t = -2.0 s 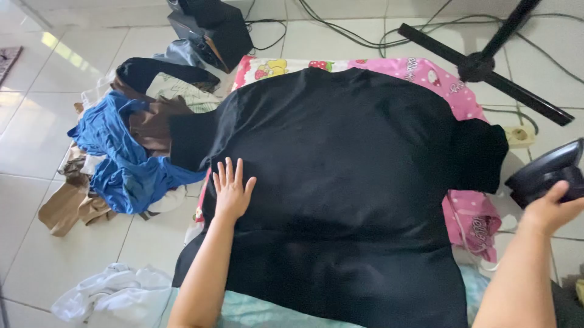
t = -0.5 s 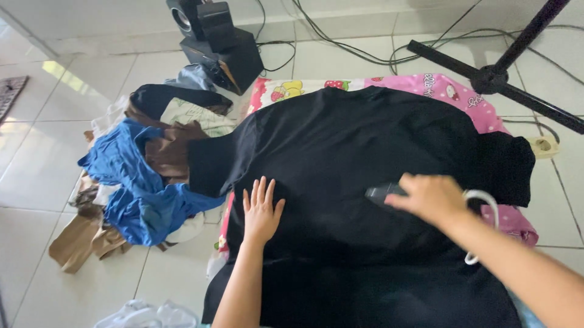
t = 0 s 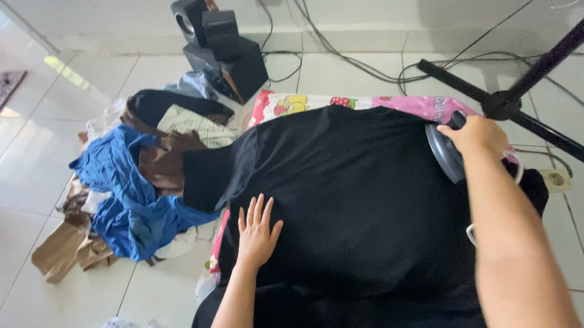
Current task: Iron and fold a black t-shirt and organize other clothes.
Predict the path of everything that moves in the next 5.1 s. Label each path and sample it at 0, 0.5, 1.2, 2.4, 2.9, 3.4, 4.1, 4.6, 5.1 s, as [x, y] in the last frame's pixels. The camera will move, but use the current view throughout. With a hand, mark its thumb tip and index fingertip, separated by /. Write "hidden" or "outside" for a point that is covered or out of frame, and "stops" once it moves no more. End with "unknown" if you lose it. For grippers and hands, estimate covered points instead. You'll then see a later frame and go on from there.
black t-shirt: [360, 230] [360, 230] [360, 230] [346, 222] [348, 222] [351, 227] [356, 226] [364, 224] [364, 224]
black clothes iron: [452, 148] [384, 164] [350, 191] [284, 143] [286, 161] [262, 219] [334, 181] [350, 204] [369, 233]
left hand: [281, 224]/[269, 200] [282, 220]/[269, 196] [285, 219]/[268, 193] [231, 208]/[231, 215] [227, 206]/[229, 210] [218, 214]/[222, 214] [243, 214]/[236, 215] [292, 213]/[278, 190] [290, 212]/[276, 189]
right hand: [436, 133]/[467, 130] [369, 164]/[396, 155] [342, 188]/[364, 178] [278, 140]/[300, 128] [278, 152]/[301, 140] [254, 212]/[277, 200] [323, 165]/[348, 155] [339, 199]/[367, 190] [356, 229]/[381, 216]

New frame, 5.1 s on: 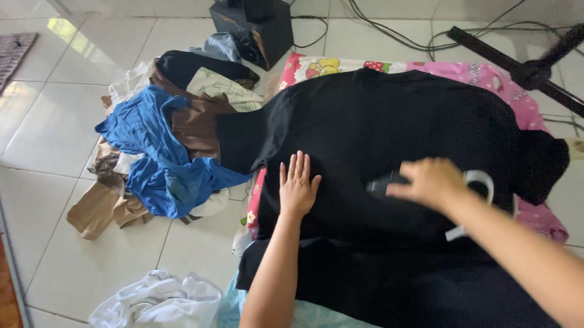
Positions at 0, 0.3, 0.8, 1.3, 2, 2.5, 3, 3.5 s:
black clothes iron: [409, 190] [425, 172] [438, 202] [474, 151] [500, 195] outside outside outside
left hand: [320, 177]/[306, 155] [321, 177]/[307, 155] [319, 177]/[307, 155] [321, 178]/[308, 156] [320, 177]/[309, 155] [412, 187]/[402, 158] [437, 192]/[430, 164] [262, 264]/[247, 261]
right hand: [388, 191]/[411, 180] [403, 172]/[430, 165] [417, 205]/[440, 195] [453, 138]/[482, 133] [487, 196]/[517, 194] outside outside outside/[395, 308]

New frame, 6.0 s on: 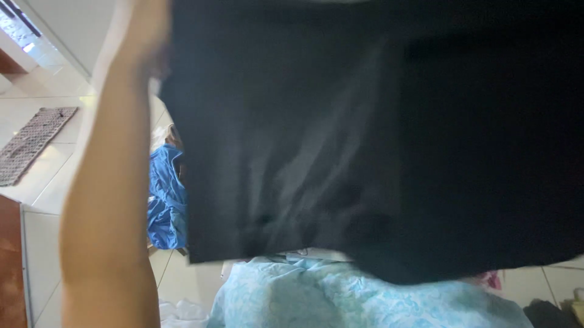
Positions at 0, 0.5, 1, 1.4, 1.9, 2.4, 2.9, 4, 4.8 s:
black t-shirt: [374, 128] [380, 10] [360, 127] [359, 182] [357, 154] [358, 151] [354, 163] [350, 177] [353, 170]
left hand: [211, 29]/[221, 40] outside [214, 137]/[221, 132] [232, 237]/[230, 227] [241, 141]/[244, 140] [238, 170]/[234, 171] [231, 197]/[227, 196] [222, 198]/[221, 210] [226, 197]/[226, 202]

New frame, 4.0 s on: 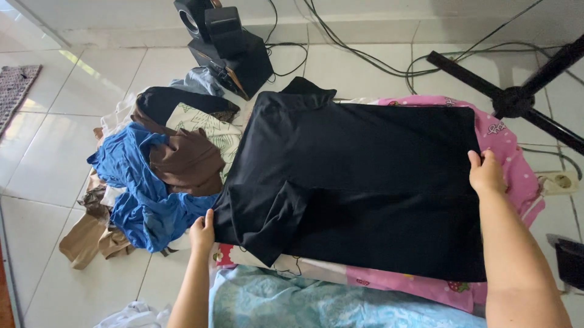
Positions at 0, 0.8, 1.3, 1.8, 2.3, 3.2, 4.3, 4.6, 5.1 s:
black t-shirt: [358, 182] [363, 175] [365, 185] [369, 181] [365, 179] [363, 177] [362, 172] stops
black clothes iron: [570, 264] [570, 264] [570, 264] [570, 264] [570, 264] [570, 264] outside outside [445, 243]
left hand: [212, 211]/[213, 221] [215, 213]/[216, 216] [248, 233]/[236, 232] [236, 167]/[250, 158] [228, 221]/[229, 216] [231, 196]/[228, 197] [277, 216]/[258, 196] [294, 227]/[276, 202] [294, 227]/[277, 202]
right hand: [473, 151]/[484, 153] [491, 266]/[498, 265] [468, 272]/[483, 245] [456, 276]/[463, 245] [465, 271]/[483, 240] [478, 264]/[491, 254] outside outside [415, 228]/[432, 209]

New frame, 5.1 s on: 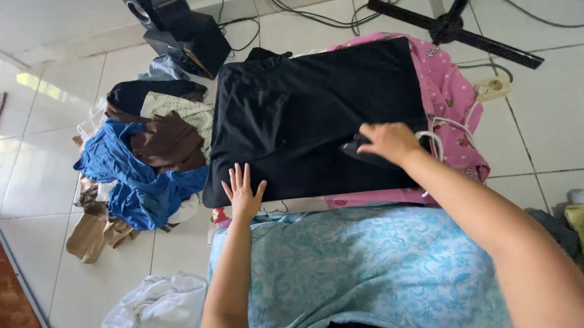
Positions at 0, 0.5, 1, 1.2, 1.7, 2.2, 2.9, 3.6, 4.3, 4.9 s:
black clothes iron: [374, 151] [375, 176] [386, 173] [392, 173] [374, 124] [312, 158] [245, 197] [188, 202] [183, 201] [261, 205]
left hand: [265, 181]/[246, 163] [264, 182]/[246, 164] [263, 182]/[245, 164] [263, 182]/[244, 164] [260, 182]/[242, 165] [247, 186]/[223, 172] [203, 195]/[203, 200] [196, 194]/[192, 195] [194, 195]/[191, 196] [253, 183]/[235, 165]
right hand: [358, 152]/[369, 134] [368, 185]/[383, 171] [382, 180]/[398, 167] [388, 179]/[405, 162] [373, 121]/[398, 100] [317, 145]/[335, 135] [274, 182]/[284, 163] [234, 198]/[244, 179] [221, 191]/[230, 173] [290, 196]/[305, 179]

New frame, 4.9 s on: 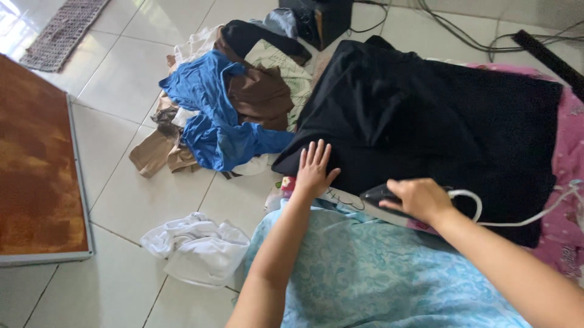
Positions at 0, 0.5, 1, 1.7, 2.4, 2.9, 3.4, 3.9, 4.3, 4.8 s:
black clothes iron: [398, 200] [449, 209] [560, 194] [510, 119] [456, 133] [460, 92] [410, 77] [436, 120] [513, 95] [573, 156]
left hand: [338, 169]/[328, 143] [338, 169]/[329, 143] [339, 166]/[329, 140] [341, 140]/[320, 123] [342, 138]/[319, 122] [341, 136]/[318, 120] stops
right hand: [382, 197]/[401, 187] [431, 209]/[450, 198] [544, 177]/[576, 181] [494, 113]/[517, 108] [445, 126]/[460, 117] [442, 79]/[461, 70] [393, 78]/[414, 72] [421, 116]/[435, 103] [496, 81]/[526, 76] [569, 145]/outside

